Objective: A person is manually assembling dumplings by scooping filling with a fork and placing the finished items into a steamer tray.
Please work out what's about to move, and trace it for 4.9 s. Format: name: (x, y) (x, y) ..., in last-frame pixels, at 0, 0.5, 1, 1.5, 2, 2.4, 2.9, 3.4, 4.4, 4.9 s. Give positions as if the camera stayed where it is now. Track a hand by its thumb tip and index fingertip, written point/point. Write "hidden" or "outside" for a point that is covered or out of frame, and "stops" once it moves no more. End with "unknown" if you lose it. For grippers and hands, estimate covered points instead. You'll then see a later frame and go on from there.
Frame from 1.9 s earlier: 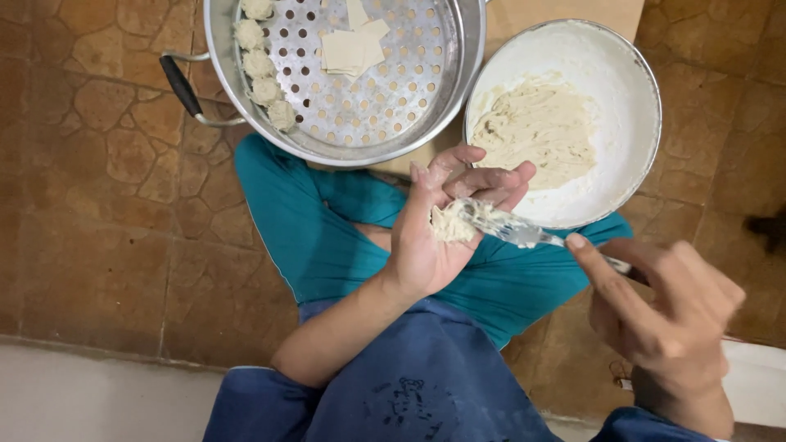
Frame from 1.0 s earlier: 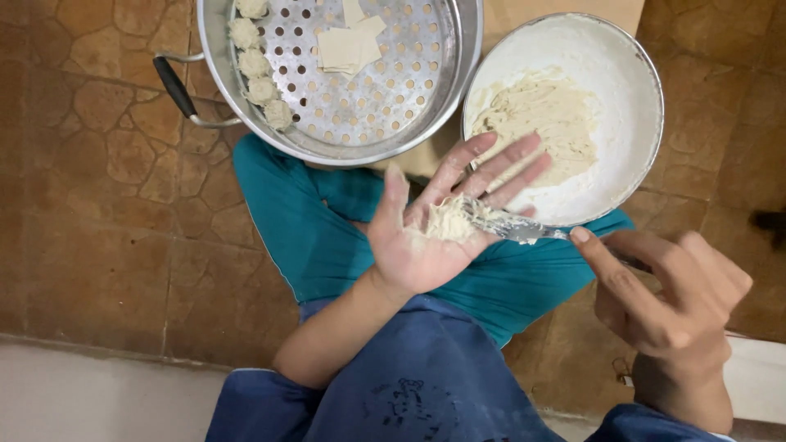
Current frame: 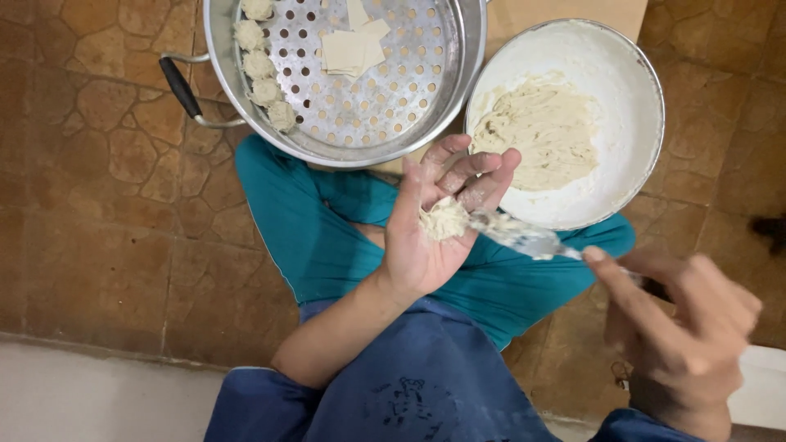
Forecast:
metal fork: (565, 252) (548, 242) (540, 252) (543, 257) (604, 183) (561, 155) (541, 148) (537, 146) (582, 211) (535, 228)
dumpling with wrapper and filling: (445, 220) (439, 218) (441, 218) (445, 217) (424, 204) (423, 199) (425, 197) (426, 193) (445, 198) (448, 205)
left hand: (414, 165)/(463, 142) (423, 147)/(480, 141) (394, 152)/(461, 137) (403, 154)/(462, 143) (385, 143)/(438, 125) (387, 140)/(432, 123) (387, 139)/(435, 123) (388, 140)/(438, 115) (417, 138)/(470, 126) (423, 149)/(482, 137)
right hand: (614, 250)/(595, 251) (601, 245)/(569, 242) (592, 257)/(561, 251) (597, 265)/(566, 257) (645, 201)/(634, 192) (582, 161)/(589, 167) (559, 154)/(566, 162) (563, 156)/(552, 145) (616, 225)/(603, 212) (610, 236)/(556, 221)

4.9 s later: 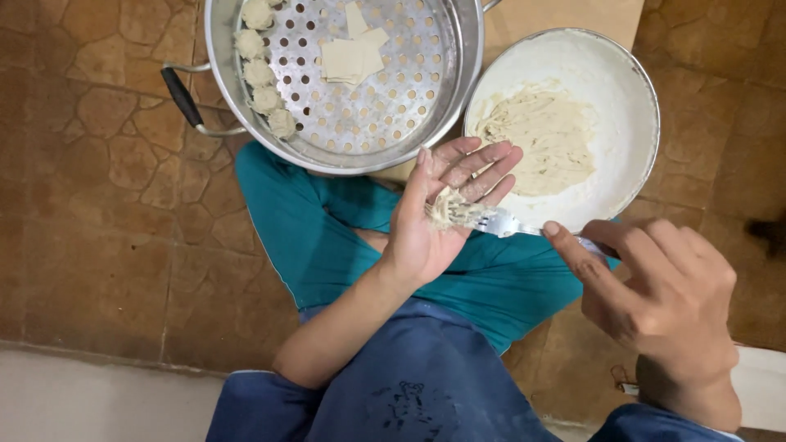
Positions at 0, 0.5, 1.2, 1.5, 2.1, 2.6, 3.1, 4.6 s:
metal fork: (531, 230) (537, 236) (536, 234) (543, 235) (533, 234) (544, 242) (534, 238) (551, 240)
dumpling with wrapper and filling: (446, 207) (448, 214) (448, 224) (447, 219) (449, 219) (439, 216) (451, 226) (444, 216)
left hand: (422, 153)/(478, 142) (423, 162)/(474, 148) (444, 175)/(474, 155) (437, 168)/(476, 150) (445, 181)/(465, 152) (429, 178)/(462, 157) (440, 184)/(483, 165) (396, 166)/(482, 164)
right hand: (603, 237)/(551, 223) (599, 226)/(569, 232) (590, 261)/(560, 233) (595, 263)/(568, 233) (582, 256)/(558, 230) (594, 268)/(570, 242) (583, 259)/(555, 235) (600, 258)/(581, 242)

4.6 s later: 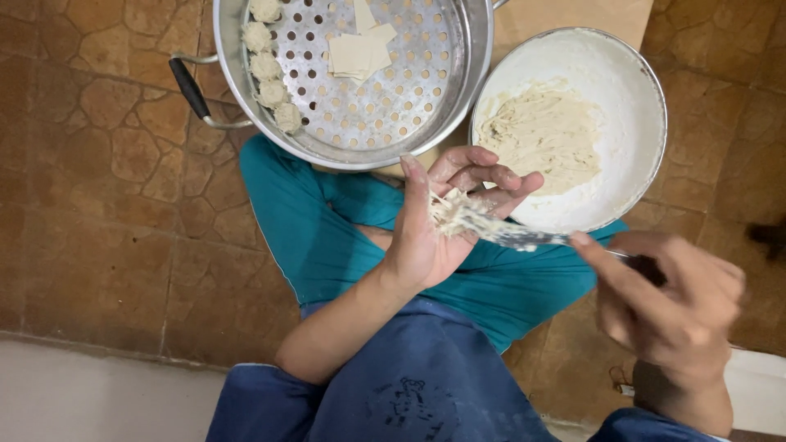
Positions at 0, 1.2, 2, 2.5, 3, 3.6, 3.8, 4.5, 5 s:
metal fork: (555, 239) (554, 232) (565, 256) (538, 246) (576, 265) (569, 251) (571, 254) (539, 261) (549, 248)
dumpling with wrapper and filling: (451, 212) (459, 223) (453, 214) (455, 216) (451, 215) (448, 220) (448, 220) (453, 227) (455, 231)
left hand: (403, 161)/(490, 161) (396, 177)/(501, 172) (401, 158)/(490, 163) (419, 165)/(491, 165) (420, 162)/(479, 160) (418, 167)/(483, 169) (415, 164)/(490, 172) (416, 163)/(497, 175) (423, 174)/(506, 184)
right hand: (605, 259)/(586, 242) (613, 253)/(580, 228) (624, 260)/(605, 259) (600, 249)/(566, 246) (621, 270)/(614, 262) (626, 260)/(612, 255) (615, 271)/(612, 252) (597, 264)/(580, 258) (609, 281)/(586, 246)

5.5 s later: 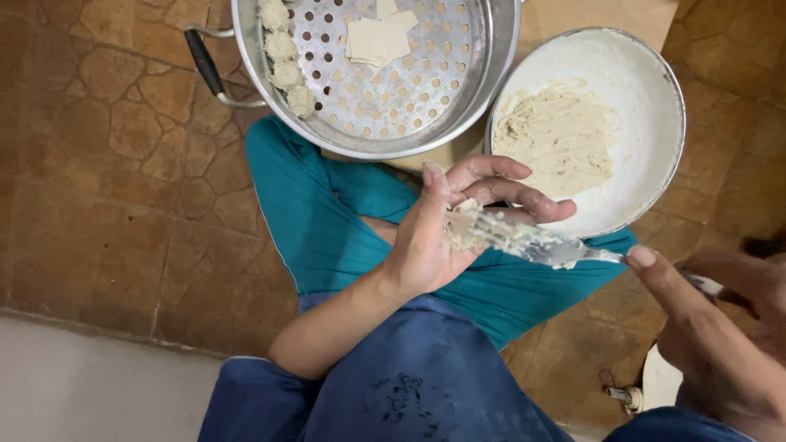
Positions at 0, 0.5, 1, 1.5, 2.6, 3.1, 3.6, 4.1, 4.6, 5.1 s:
metal fork: (596, 254) (593, 251) (594, 243) (571, 232) (552, 236) (576, 233) (553, 226) (576, 241) (561, 256) (570, 262)
left hand: (433, 165)/(523, 172) (428, 163)/(520, 168) (434, 161)/(524, 168) (420, 158)/(516, 168) (426, 159)/(509, 165) (430, 155)/(507, 165) (442, 166)/(510, 174) (442, 163)/(502, 166) (433, 157)/(498, 161) (417, 152)/(486, 159)
right hand: (659, 309)/(637, 257) (656, 300)/(637, 253) (673, 264)/(631, 245) (645, 278)/(604, 234) (639, 260)/(579, 232) (648, 248)/(615, 231) (640, 262)/(584, 225) (626, 277)/(617, 242) (633, 274)/(597, 254) (636, 274)/(611, 259)

